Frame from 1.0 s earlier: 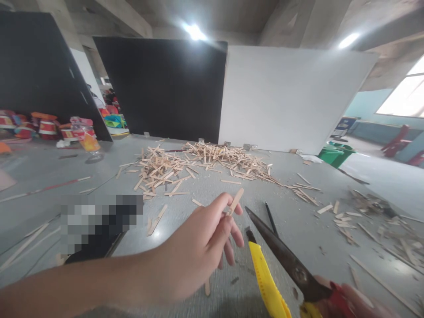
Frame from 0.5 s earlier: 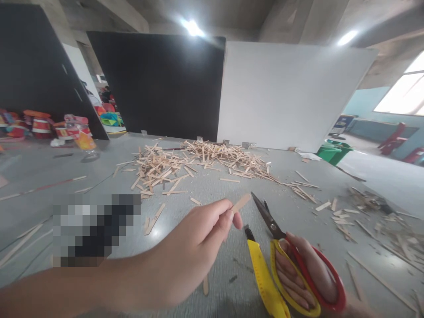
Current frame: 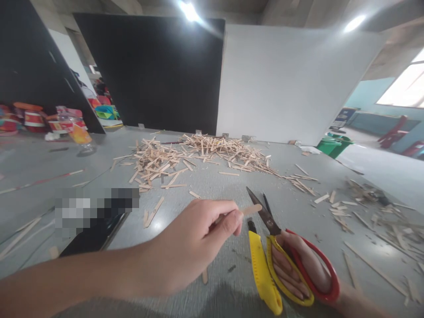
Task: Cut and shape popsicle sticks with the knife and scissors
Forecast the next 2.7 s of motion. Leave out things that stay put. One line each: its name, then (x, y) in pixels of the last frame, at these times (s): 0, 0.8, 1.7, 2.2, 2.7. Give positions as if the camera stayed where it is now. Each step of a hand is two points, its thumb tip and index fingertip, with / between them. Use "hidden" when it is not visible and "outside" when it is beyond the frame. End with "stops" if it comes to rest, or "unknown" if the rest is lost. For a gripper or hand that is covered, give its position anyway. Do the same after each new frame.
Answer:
wooden popsicle stick: (244, 213) (241, 209) (246, 213) (236, 213) (234, 200)
left hand: (242, 212)/(228, 241) (237, 201)/(231, 240) (246, 216)/(236, 250) (246, 212)/(211, 233) (235, 204)/(239, 220)

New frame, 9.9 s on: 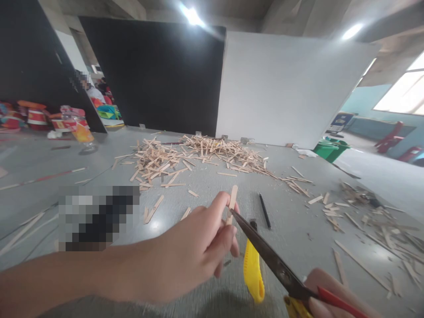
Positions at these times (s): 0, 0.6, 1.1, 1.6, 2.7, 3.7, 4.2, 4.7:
red and yellow handled scissors: hidden hidden (306, 270) (291, 245) (280, 236) (299, 212) stops
yellow utility knife: (252, 263) (252, 263) (252, 263) (252, 263) (252, 263) (252, 263) (252, 263) (293, 296)
wooden popsicle stick: (231, 207) (231, 212) (232, 216) (223, 198) (243, 220) (245, 226) (253, 241) (248, 240)
left hand: (242, 231)/(235, 226) (231, 223)/(225, 235) (234, 227)/(228, 238) (228, 200)/(223, 220) (237, 222)/(251, 239) (243, 224)/(238, 230) (245, 240)/(248, 237) (246, 224)/(242, 245)

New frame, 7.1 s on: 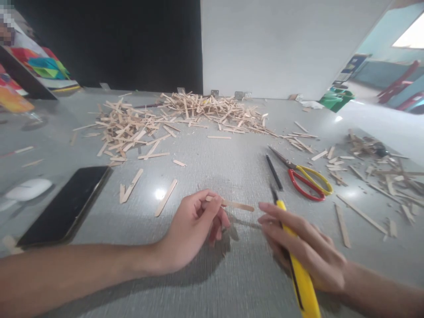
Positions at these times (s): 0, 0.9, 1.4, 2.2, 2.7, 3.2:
yellow utility knife: (295, 256) (278, 260) (277, 260) (277, 261) (287, 276) (299, 226)
wooden popsicle stick: (230, 204) (247, 226) (246, 229) (246, 231) (232, 218) (230, 210)
left hand: (227, 195)/(225, 218) (234, 221)/(242, 219) (236, 224)/(245, 227) (234, 222)/(242, 227) (248, 222)/(232, 216) (224, 192)/(221, 199)
right hand: (272, 230)/(261, 223) (266, 239)/(256, 231) (266, 244)/(254, 231) (265, 242)/(253, 231) (268, 253)/(251, 241) (266, 210)/(257, 200)

